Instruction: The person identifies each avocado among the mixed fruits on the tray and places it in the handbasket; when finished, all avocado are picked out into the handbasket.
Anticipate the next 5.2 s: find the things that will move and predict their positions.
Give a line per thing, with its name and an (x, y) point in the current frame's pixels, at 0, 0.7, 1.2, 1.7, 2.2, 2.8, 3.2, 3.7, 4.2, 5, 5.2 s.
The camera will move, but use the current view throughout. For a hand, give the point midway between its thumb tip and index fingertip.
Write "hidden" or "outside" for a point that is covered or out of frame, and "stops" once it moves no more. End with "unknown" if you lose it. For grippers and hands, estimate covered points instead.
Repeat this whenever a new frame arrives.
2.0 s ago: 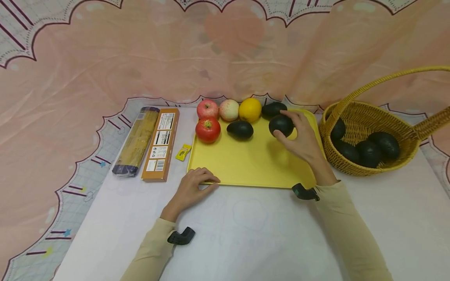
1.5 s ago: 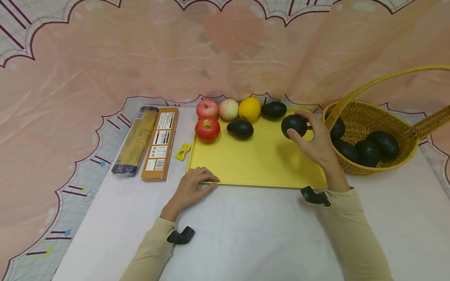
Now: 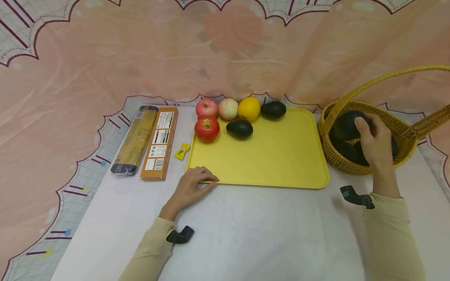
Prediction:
right hand: (351, 117) (360, 111) (357, 117) (354, 122) (354, 124) (354, 123) (354, 121) (347, 121) (329, 128) (272, 134) (264, 134)

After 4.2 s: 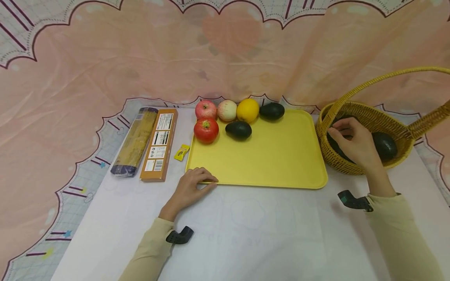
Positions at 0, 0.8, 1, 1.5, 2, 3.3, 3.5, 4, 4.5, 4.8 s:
dark green avocado: (239, 130) (239, 130) (239, 130) (239, 130) (239, 130) (239, 127) (241, 127) (249, 122) (262, 118) (273, 119)
right hand: (326, 128) (271, 135) (262, 135) (250, 134) (244, 131) (235, 128) (237, 126) (246, 122) (259, 119) (270, 119)

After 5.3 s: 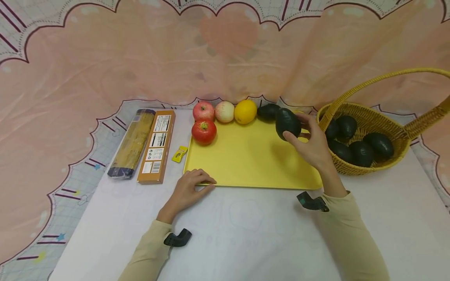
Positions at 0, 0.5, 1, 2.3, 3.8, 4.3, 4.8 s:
dark green avocado: (288, 124) (311, 128) (340, 130) (374, 118) (369, 121) (367, 124) (367, 125)
right hand: (285, 124) (310, 129) (339, 130) (375, 115) (369, 121) (367, 120) (361, 117)

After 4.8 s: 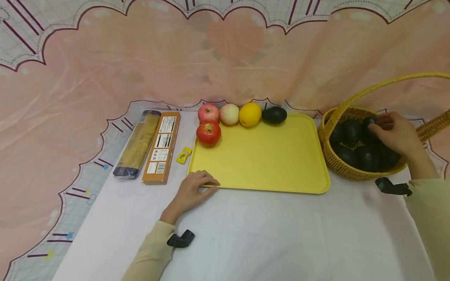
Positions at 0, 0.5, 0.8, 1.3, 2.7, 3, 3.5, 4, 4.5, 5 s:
dark green avocado: (274, 115) (274, 115) (274, 115) (274, 115) (274, 115) (274, 115) (275, 115) (276, 115) (280, 116) (284, 121)
right hand: (368, 121) (354, 120) (341, 126) (317, 130) (280, 116) (279, 112) (273, 112) (274, 112) (278, 114) (282, 119)

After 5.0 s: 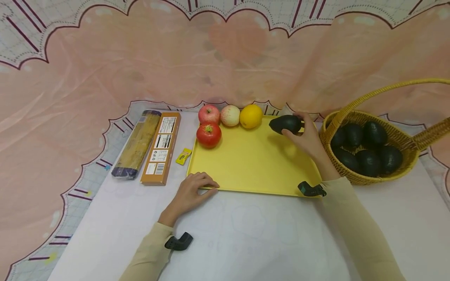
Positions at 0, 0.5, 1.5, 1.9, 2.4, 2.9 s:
dark green avocado: (285, 124) (295, 132) (334, 148) (350, 146) (365, 142) hidden
right hand: (284, 122) (294, 130) (335, 149) (350, 147) (364, 140) unknown

